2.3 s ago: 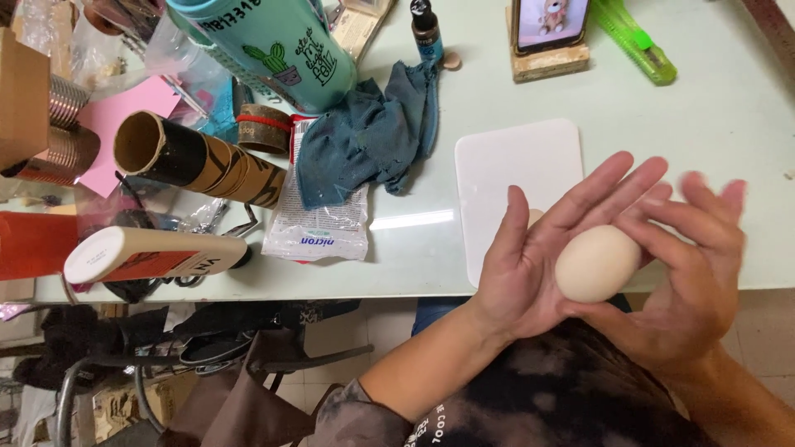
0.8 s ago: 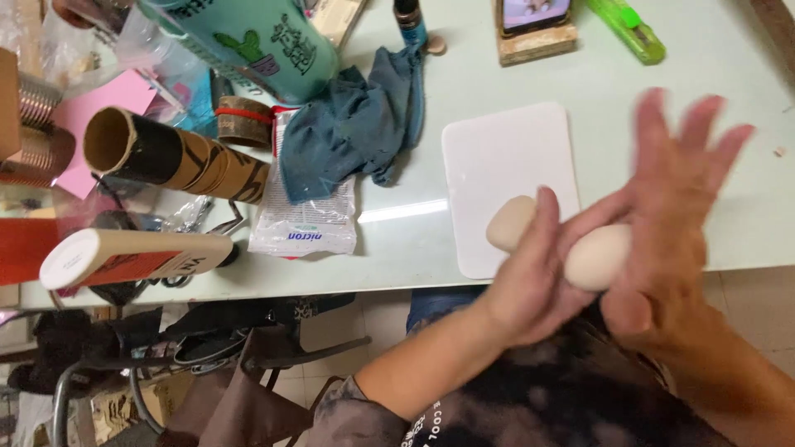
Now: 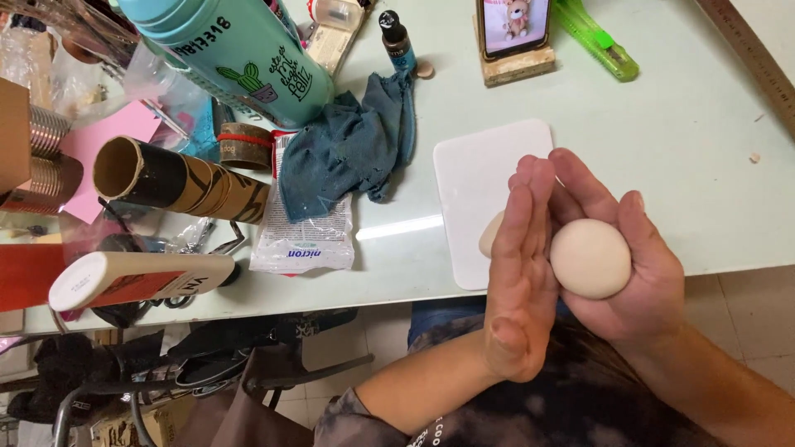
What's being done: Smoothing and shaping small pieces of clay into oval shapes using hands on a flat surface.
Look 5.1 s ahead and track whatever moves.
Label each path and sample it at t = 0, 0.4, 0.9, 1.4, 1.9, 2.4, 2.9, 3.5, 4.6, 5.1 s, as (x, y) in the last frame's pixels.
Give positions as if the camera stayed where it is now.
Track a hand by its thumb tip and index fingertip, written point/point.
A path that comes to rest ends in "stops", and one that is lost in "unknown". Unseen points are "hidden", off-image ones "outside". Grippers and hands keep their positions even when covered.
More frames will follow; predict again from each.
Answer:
larger beige clay ball: (590, 258) (585, 253) (549, 266) (549, 273) (541, 274) (546, 255) (563, 268) (528, 276) (536, 272) (537, 279)
left hand: (501, 330)/(522, 193) (500, 271)/(493, 190) (467, 222)/(514, 162) (503, 219)/(598, 193) (467, 212)/(532, 159) (474, 196)/(565, 150) (475, 210)/(555, 152) (467, 222)/(535, 161) (458, 198)/(567, 147) (455, 205)/(567, 147)
right hand: (639, 194)/(557, 158) (609, 211)/(554, 164) (579, 277)/(595, 109) (536, 265)/(546, 148) (529, 342)/(581, 213) (536, 316)/(544, 189) (521, 292)/(538, 229) (519, 317)/(511, 170) (543, 319)/(561, 262) (545, 335)/(579, 283)

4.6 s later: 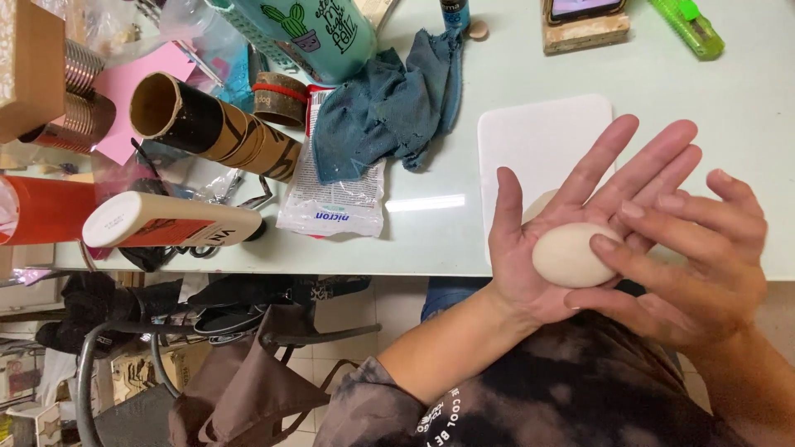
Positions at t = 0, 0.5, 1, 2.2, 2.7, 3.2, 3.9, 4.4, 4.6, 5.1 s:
larger beige clay ball: (576, 255) (578, 262) (582, 262) (645, 225) (655, 203) (660, 204) (669, 211) (664, 205) (671, 213) (686, 173)
left hand: (503, 168)/(631, 122) (500, 175)/(632, 121) (502, 177)/(640, 122) (467, 198)/(570, 98) (665, 247)/(638, 160) (674, 251)/(647, 153) (668, 247)/(665, 168) (660, 244)/(656, 157) (665, 244)/(672, 168) (640, 232)/(625, 123)
right hand: (574, 305)/(603, 247) (574, 321)/(622, 271) (566, 338)/(597, 275) (658, 236)/(630, 183) (720, 196)/(665, 173) (725, 204)/(660, 162) (696, 228)/(680, 154) (759, 210)/(671, 143) (673, 216)/(670, 165) (741, 190)/(730, 145)

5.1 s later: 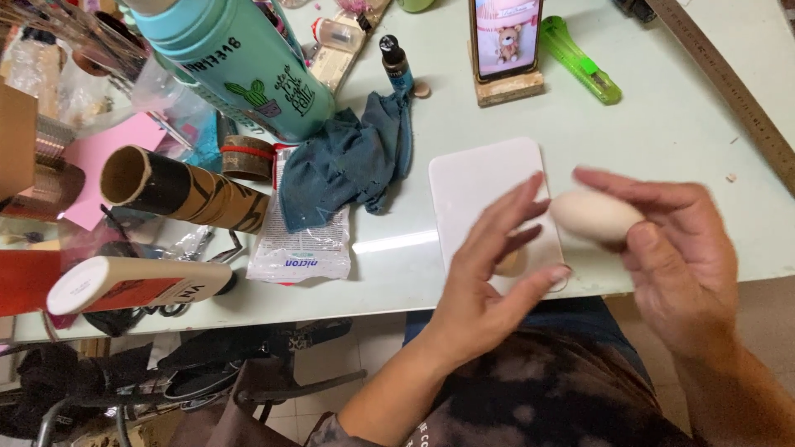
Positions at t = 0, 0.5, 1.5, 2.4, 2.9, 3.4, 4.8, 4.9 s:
larger beige clay ball: (596, 217) (588, 211) hidden hidden hidden (607, 204) (561, 273) (561, 276)
left hand: (559, 273)/(532, 185) (399, 246)/(386, 226) (375, 248)/(376, 238) (364, 253)/(365, 245) (366, 255)/(370, 249) (363, 254)/(367, 249) (543, 280)/(535, 233) (541, 281)/(535, 236)
right hand: (635, 230)/(624, 193) (586, 202)/(600, 131) (543, 195)/(542, 143) (587, 198)/(572, 143) (577, 201)/(570, 153) (653, 226)/(678, 151) (550, 306)/(560, 238) (552, 306)/(559, 241)

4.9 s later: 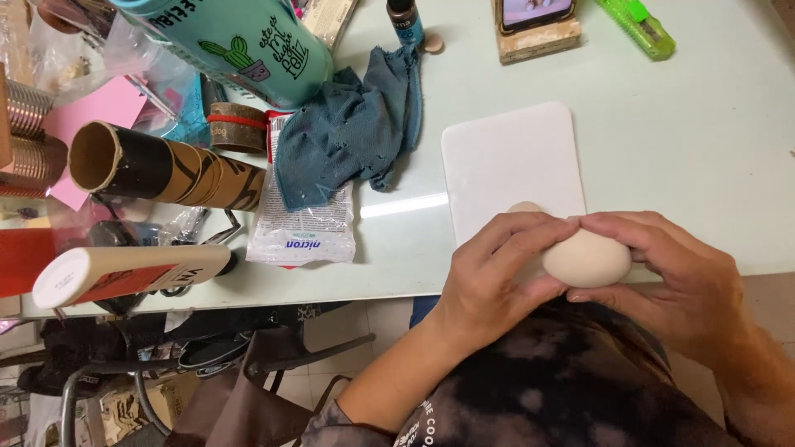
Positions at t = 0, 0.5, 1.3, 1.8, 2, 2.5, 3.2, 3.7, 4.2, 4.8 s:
larger beige clay ball: (586, 258) (593, 254) (571, 249) (569, 251) (574, 251) (570, 247) (579, 248) (581, 246) (578, 244) (574, 240)
left hand: (571, 274)/(567, 222) (556, 277)/(557, 213) (529, 221)/(596, 201) (528, 225)/(598, 203) (529, 224)/(599, 202) (526, 220)/(596, 199) (535, 236)/(593, 196) (544, 245)/(594, 195) (534, 229)/(590, 193) (547, 251)/(579, 189)
right hand: (577, 295)/(589, 223) (579, 289)/(606, 219) (598, 274)/(627, 240) (568, 286)/(611, 244) (545, 290)/(616, 229) (567, 281)/(612, 246) (597, 260)/(606, 261) (604, 262)/(613, 256) (636, 277)/(641, 268) (593, 260)/(597, 260)

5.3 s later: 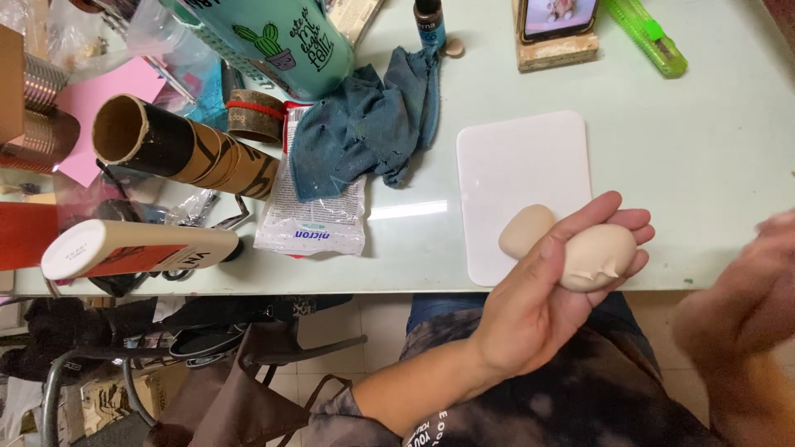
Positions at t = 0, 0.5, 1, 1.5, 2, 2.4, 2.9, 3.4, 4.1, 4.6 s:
larger beige clay ball: (598, 257) (597, 257) (614, 269) (621, 270) (632, 205) (636, 180) (630, 175) (624, 170) (652, 191) (688, 230)
left hand: (556, 238)/(615, 203) (559, 237)/(620, 209) (584, 254)/(623, 200) (590, 263)/(613, 190) (444, 243)/(441, 173) (390, 231)/(392, 195) (388, 222)/(394, 197) (391, 220)/(399, 199) (396, 243)/(412, 226) (492, 255)/(512, 235)
right hand: (785, 251)/(752, 252) (706, 221)/(720, 176) (617, 284)/(619, 235) (754, 250)/(695, 158) (613, 203)/(628, 169) (664, 124)/(671, 108) (605, 149)/(633, 93) unknown

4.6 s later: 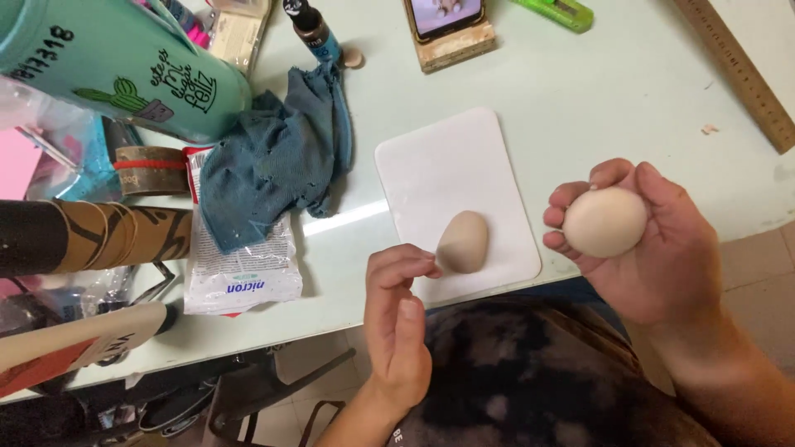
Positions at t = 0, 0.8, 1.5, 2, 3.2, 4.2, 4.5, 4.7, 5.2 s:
larger beige clay ball: (605, 222) (545, 304) (575, 365) (511, 345) (492, 350) (504, 241) (547, 263) (603, 285) hidden
left hand: (406, 301)/(428, 268) (606, 357)/(564, 153) outside/(634, 315) (494, 343)/(572, 248) (394, 282)/(484, 158) (450, 204)/(513, 212) (517, 212)/(568, 215) (487, 264)/(607, 218) (570, 291)/(533, 198)
right hand: (641, 167)/(597, 184) (555, 278)/(509, 212) (542, 279)/(504, 253) (587, 245)/(470, 205) (474, 441)/(493, 271) (570, 266)/(549, 187) (595, 369)/(583, 239) (645, 305)/(564, 231) (684, 210)/(552, 177)

